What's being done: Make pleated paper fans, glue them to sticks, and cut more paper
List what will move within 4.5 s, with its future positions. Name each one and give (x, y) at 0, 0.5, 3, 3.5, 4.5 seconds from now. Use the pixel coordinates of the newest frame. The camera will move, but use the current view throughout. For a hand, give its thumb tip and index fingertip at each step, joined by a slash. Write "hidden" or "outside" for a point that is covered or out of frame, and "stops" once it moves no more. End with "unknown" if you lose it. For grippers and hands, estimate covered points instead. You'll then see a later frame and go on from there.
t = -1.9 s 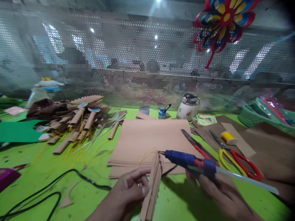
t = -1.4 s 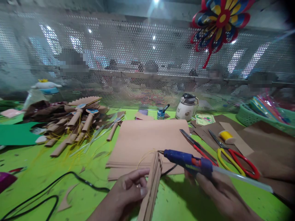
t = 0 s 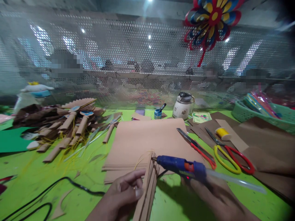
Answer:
blue hot glue gun: (183, 168) (183, 167) (183, 175) (183, 174) (182, 186)
right hand: (190, 182)/(184, 183) (191, 182)/(188, 189) (193, 186)/(191, 201) (192, 187)/(191, 203) (194, 202)/(177, 192)

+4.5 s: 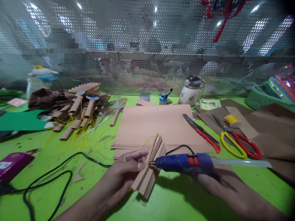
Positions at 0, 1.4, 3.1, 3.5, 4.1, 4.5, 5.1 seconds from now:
blue hot glue gun: (186, 164) (191, 147) (196, 130) (178, 143) (187, 145) stops
pleated brown paper fan with yellow thread: (150, 167) (150, 168) (150, 164) (148, 156) (157, 162) (159, 155) (158, 163)
left hand: (145, 166)/(148, 152) (145, 169)/(150, 154) (144, 165)/(147, 150) (146, 160)/(145, 145) (160, 171)/(154, 149) (165, 165)/(159, 154) (160, 157)/(157, 159)
right hand: (197, 178)/(180, 168) (200, 159)/(194, 168) (194, 136)/(191, 135) (188, 150)/(180, 139) (151, 172)/(162, 164) (159, 163)/(163, 158) (155, 165)/(160, 167)

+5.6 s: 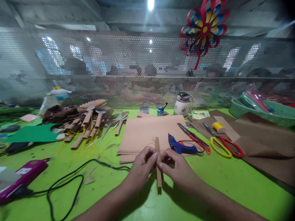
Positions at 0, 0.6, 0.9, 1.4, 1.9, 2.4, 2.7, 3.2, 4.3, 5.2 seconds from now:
pleated brown paper fan with yellow thread: (158, 162) (158, 162) (159, 162) (158, 152) (158, 153) (157, 153) (158, 157) (159, 157) (163, 157) (164, 156)
left hand: (160, 154)/(158, 159) (161, 156)/(158, 161) (161, 157)/(159, 163) (162, 157)/(163, 163) (163, 158)/(163, 156) (156, 160)/(159, 146) (157, 159)/(161, 153) (159, 162)/(159, 160) (156, 157)/(164, 157) (156, 154)/(158, 156)
right hand: (156, 162)/(160, 166) (158, 160)/(160, 166) (158, 159)/(159, 161) (162, 159)/(160, 163) (163, 158)/(162, 162) (167, 156)/(165, 160) (169, 157)/(166, 162) (168, 159)/(166, 164) (170, 157)/(170, 160) (171, 154)/(165, 149)

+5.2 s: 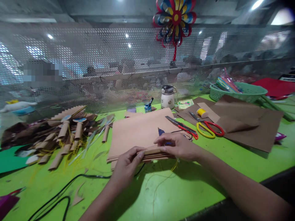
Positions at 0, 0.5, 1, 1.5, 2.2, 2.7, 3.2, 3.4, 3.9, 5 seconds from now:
pleated brown paper fan with yellow thread: (154, 153) (155, 146) (153, 149) (154, 148) (147, 151) (151, 151) (149, 149) (148, 149) (146, 151) (160, 124)
left hand: (146, 153)/(149, 155) (142, 151)/(147, 149) (144, 154)/(148, 152) (140, 157)/(144, 153) (140, 154)/(140, 151) (142, 151)/(142, 145) (141, 149)/(139, 145) (140, 149)/(137, 143) (140, 148)/(138, 142) (103, 136)/(99, 136)
right hand: (161, 149)/(155, 145) (157, 149)/(155, 139) (159, 146)/(161, 147) (162, 152)/(157, 131) (153, 163)/(148, 143) (156, 141)/(154, 141) (152, 153)/(152, 139) (152, 163)/(150, 140) (155, 158)/(148, 143) (163, 131)/(163, 127)

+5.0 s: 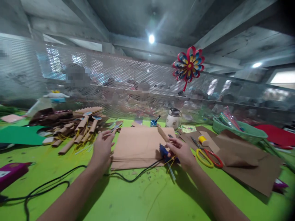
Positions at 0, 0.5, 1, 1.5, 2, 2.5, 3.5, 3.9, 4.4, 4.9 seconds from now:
pleated brown paper fan with yellow thread: (165, 137) (163, 137) (155, 140) (156, 126) (144, 82) (139, 115) (146, 127) (144, 132) (153, 148) (159, 155)
left hand: (118, 133)/(114, 133) (150, 157)/(152, 160) (162, 138)/(155, 142) (159, 126)/(154, 132) (141, 88)/(141, 96) (138, 120)/(134, 127) (143, 130)/(140, 135) (144, 135)/(141, 137) (151, 150)/(145, 154) (155, 159)/(148, 163)
right hand: (167, 143)/(167, 140) (167, 140)/(166, 141) (168, 142)/(159, 134) (168, 131)/(159, 117) (179, 133)/(171, 128) (202, 131)/(196, 140) (186, 138)/(187, 142) (157, 146)/(153, 152) (190, 130)/(190, 145) (200, 135)/(202, 153)

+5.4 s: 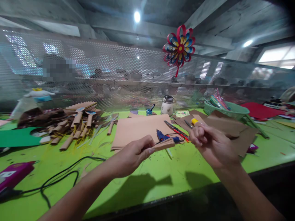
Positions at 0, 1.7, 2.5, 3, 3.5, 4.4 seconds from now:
pleated brown paper fan with yellow thread: (161, 145) (144, 126) (148, 128) (156, 150) (144, 144) (142, 105)
left hand: (157, 149)/(151, 153) (142, 132)/(141, 135) (142, 131)/(142, 135) (146, 148)/(143, 153) (133, 147)/(131, 151) (134, 112)/(135, 112)

